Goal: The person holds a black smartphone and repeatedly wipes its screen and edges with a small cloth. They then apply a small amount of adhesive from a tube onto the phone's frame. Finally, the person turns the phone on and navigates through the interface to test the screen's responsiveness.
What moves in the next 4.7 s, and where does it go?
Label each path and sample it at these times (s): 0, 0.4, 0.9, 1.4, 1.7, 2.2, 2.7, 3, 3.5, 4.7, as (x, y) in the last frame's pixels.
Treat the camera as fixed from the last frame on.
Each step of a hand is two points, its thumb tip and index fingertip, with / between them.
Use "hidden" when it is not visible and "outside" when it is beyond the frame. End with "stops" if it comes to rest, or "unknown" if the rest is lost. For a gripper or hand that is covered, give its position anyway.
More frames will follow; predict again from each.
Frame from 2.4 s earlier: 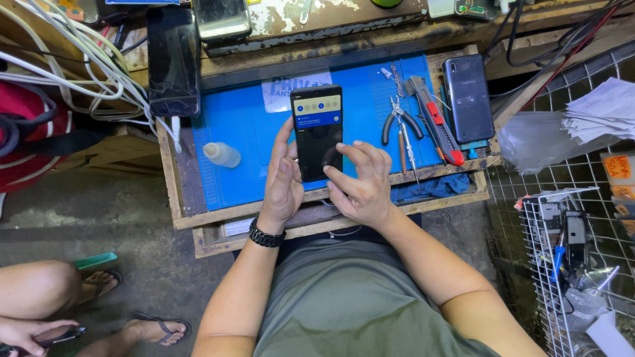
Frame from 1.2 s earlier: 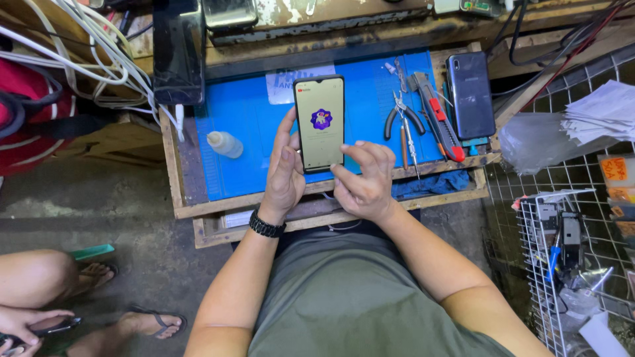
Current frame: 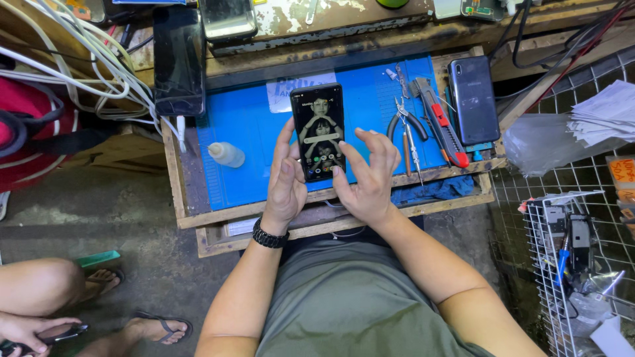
right hand: (336, 170)/(342, 145) (325, 179)/(329, 153) (321, 184)/(328, 154) (322, 168)/(336, 132) (323, 157)/(338, 120) (315, 161)/(328, 124) (319, 159)/(334, 122) (342, 148)/(355, 115) (337, 153)/(339, 123) (333, 160)/(332, 125)

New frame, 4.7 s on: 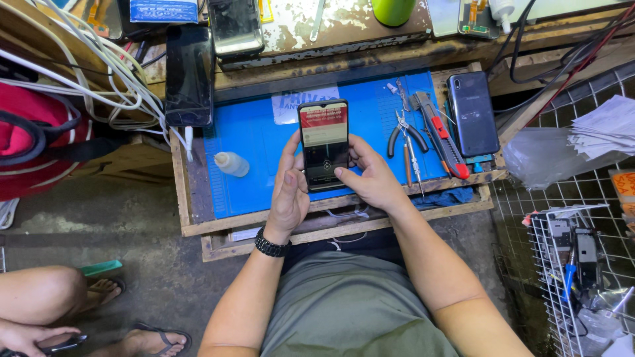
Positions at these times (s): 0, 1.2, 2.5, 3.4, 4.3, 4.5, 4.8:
right hand: (335, 170)/(334, 137) (335, 175)/(334, 136) (336, 168)/(334, 137) (336, 171)/(335, 136) (330, 186)/(338, 125) (328, 187)/(339, 122) (329, 177)/(339, 124)

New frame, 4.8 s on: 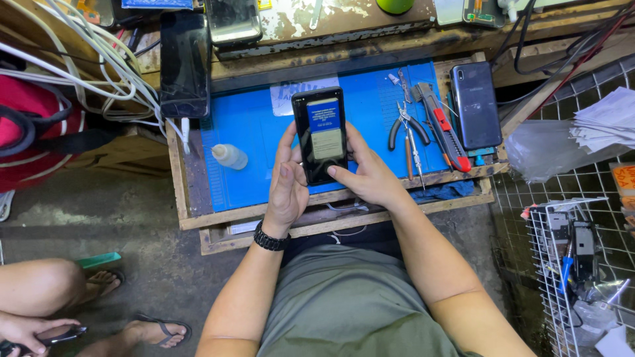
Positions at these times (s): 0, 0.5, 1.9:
left hand: (284, 166)/(296, 121) (334, 161)/(297, 109) (325, 179)/(322, 152)
right hand: (329, 172)/(339, 117) (350, 170)/(340, 134) (419, 161)/(420, 147)

